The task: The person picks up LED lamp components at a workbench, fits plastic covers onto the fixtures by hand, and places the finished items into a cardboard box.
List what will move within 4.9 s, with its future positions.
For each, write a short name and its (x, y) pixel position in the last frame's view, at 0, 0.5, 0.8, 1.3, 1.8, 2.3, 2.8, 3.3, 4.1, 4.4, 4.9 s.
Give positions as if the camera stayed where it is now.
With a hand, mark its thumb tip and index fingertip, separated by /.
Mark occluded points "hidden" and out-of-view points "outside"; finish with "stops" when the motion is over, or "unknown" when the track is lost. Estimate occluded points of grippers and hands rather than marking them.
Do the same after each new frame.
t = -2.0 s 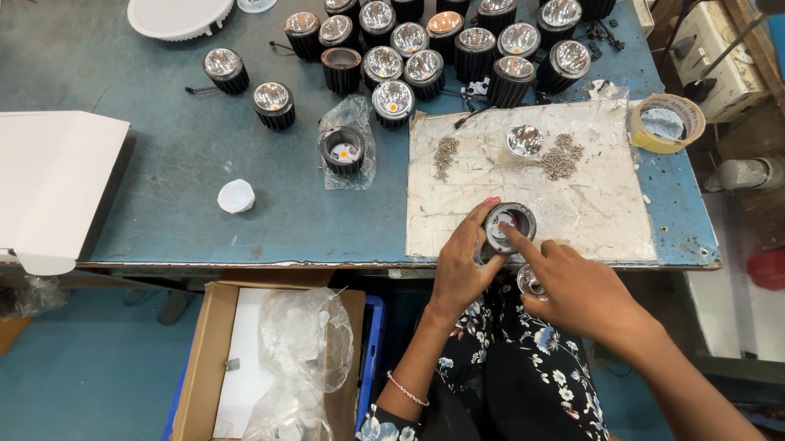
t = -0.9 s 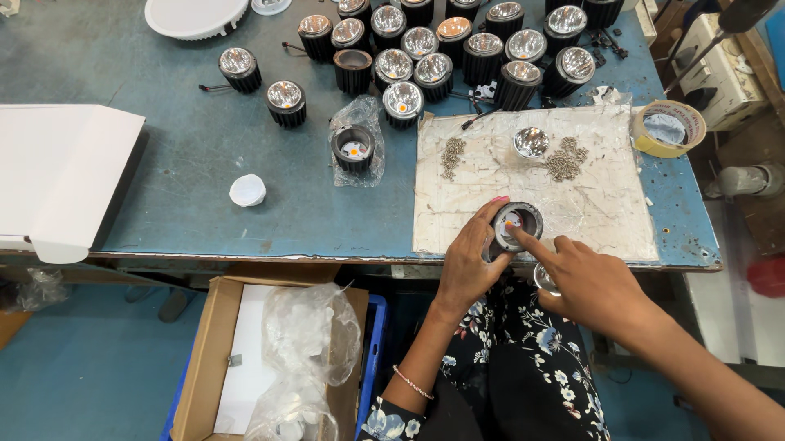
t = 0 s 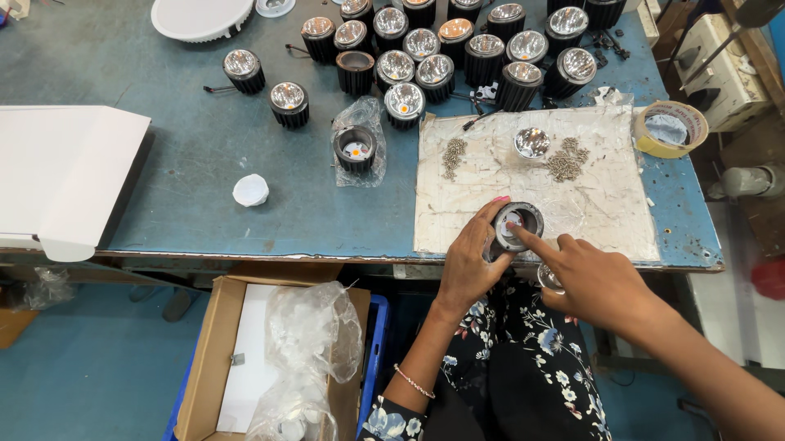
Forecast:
shiny silver reflector cup: (552, 277) (562, 276) (576, 321) (572, 356) (551, 285) (548, 281) (526, 226) (522, 229) stops
right hand: (549, 294)/(512, 221) (559, 300)/(533, 224) (567, 335)/(545, 289) (573, 373)/(541, 326) (544, 301)/(517, 230) (543, 296)/(514, 231) (519, 254)/(524, 202) (514, 256)/(521, 207) (528, 255)/(512, 215) (529, 251)/(509, 215) (524, 253)/(505, 210)

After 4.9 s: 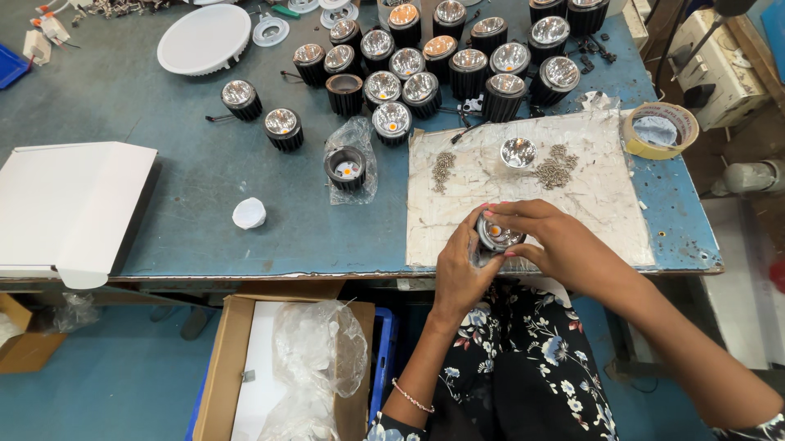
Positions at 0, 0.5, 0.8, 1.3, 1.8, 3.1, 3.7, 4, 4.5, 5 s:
black ribbed LED lamp housing: (497, 234) (495, 232) (500, 233) (500, 233) (502, 233) (492, 233) (449, 240) (456, 249) (467, 242) (477, 235)
shiny silver reflector cup: (503, 230) (521, 226) (542, 265) (538, 267) (538, 279) hidden (523, 245) (518, 236) (507, 234) (488, 230)
left hand: (509, 257)/(483, 204) (506, 258)/(482, 206) (506, 259)/(485, 206) (502, 261)/(483, 206) (506, 259)/(487, 208) (499, 260)/(485, 211) (469, 245)/(464, 208) (476, 245)/(470, 211) (491, 256)/(485, 229) (482, 256)/(465, 211)
right hand: (511, 257)/(489, 216) (520, 258)/(502, 207) (537, 288)/(501, 222) (532, 287)/(502, 223) (537, 296)/(498, 232) (511, 300)/(493, 236) (513, 273)/(506, 231) (509, 265)/(508, 218) (502, 261)/(499, 224) (484, 259)/(488, 207)

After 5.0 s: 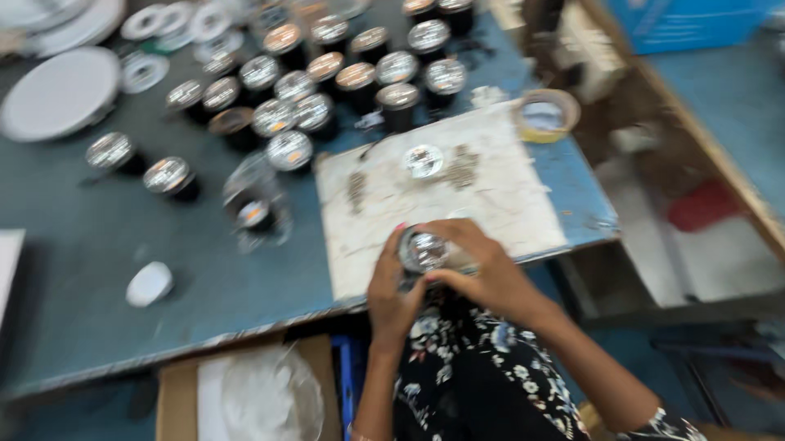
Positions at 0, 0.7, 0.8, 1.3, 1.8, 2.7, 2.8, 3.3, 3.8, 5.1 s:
black ribbed LED lamp housing: (420, 252) (426, 262) (425, 263) (425, 264) (425, 264) (422, 264) (421, 262) (346, 201) (352, 119) (355, 136)
shiny silver reflector cup: (427, 250) (429, 264) (429, 264) (429, 267) (427, 268) (426, 265) (423, 262) (339, 198) (352, 110) (357, 127)
left hand: (429, 272)/(403, 231) (439, 273)/(409, 228) (439, 273)/(409, 229) (439, 274)/(412, 240) (441, 275)/(413, 239) (443, 269)/(408, 227) (442, 267)/(405, 226) (382, 200)/(344, 203) (377, 128)/(347, 104) (398, 215)/(401, 208)
right hand: (429, 281)/(422, 227) (432, 278)/(427, 231) (431, 275)/(427, 228) (435, 279)/(429, 232) (440, 277)/(426, 237) (436, 269)/(423, 229) (435, 269)/(428, 233) (507, 184)/(503, 180) (501, 180)/(496, 175) (469, 239)/(468, 207)

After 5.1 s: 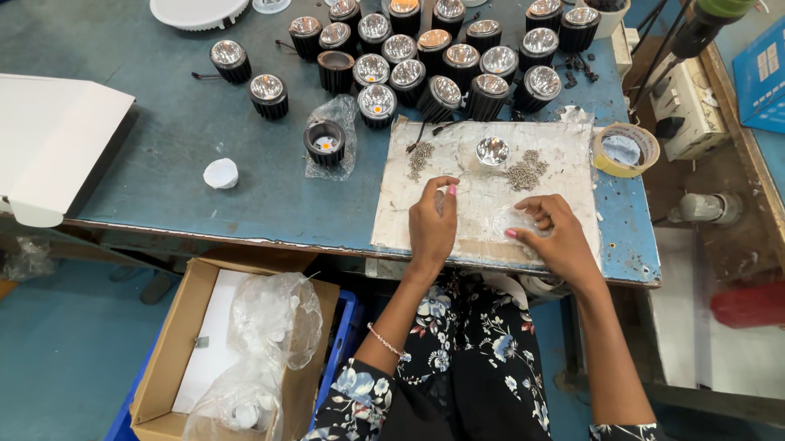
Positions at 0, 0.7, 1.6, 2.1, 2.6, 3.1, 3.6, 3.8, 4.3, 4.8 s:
clear round plastic cover with film: (521, 224) (547, 229) (537, 299) (538, 301) (535, 305) (533, 303) (526, 308) (521, 310) (491, 296) (494, 298)
crumpled wad of clear plastic film: (440, 201) (447, 219) (464, 313) (464, 312) (465, 315) (462, 317) (465, 320) (468, 318) (472, 320) (466, 314)
left hand: (453, 188)/(456, 184) (464, 206)/(467, 201) (517, 314)/(520, 310) (514, 317)/(517, 313) (514, 321)/(514, 322) (511, 323)/(515, 320) (509, 330)/(506, 333) (508, 327)/(502, 330) (511, 318)/(498, 318) (502, 315)/(494, 317)
right hand: (508, 235)/(517, 206) (525, 222)/(538, 221) (551, 288)/(543, 295) (550, 293)/(544, 299) (552, 302)/(545, 300) (546, 297)/(540, 297) (540, 304)/(532, 302) (528, 300)/(517, 302) (514, 319)/(502, 306) (513, 314)/(501, 308)

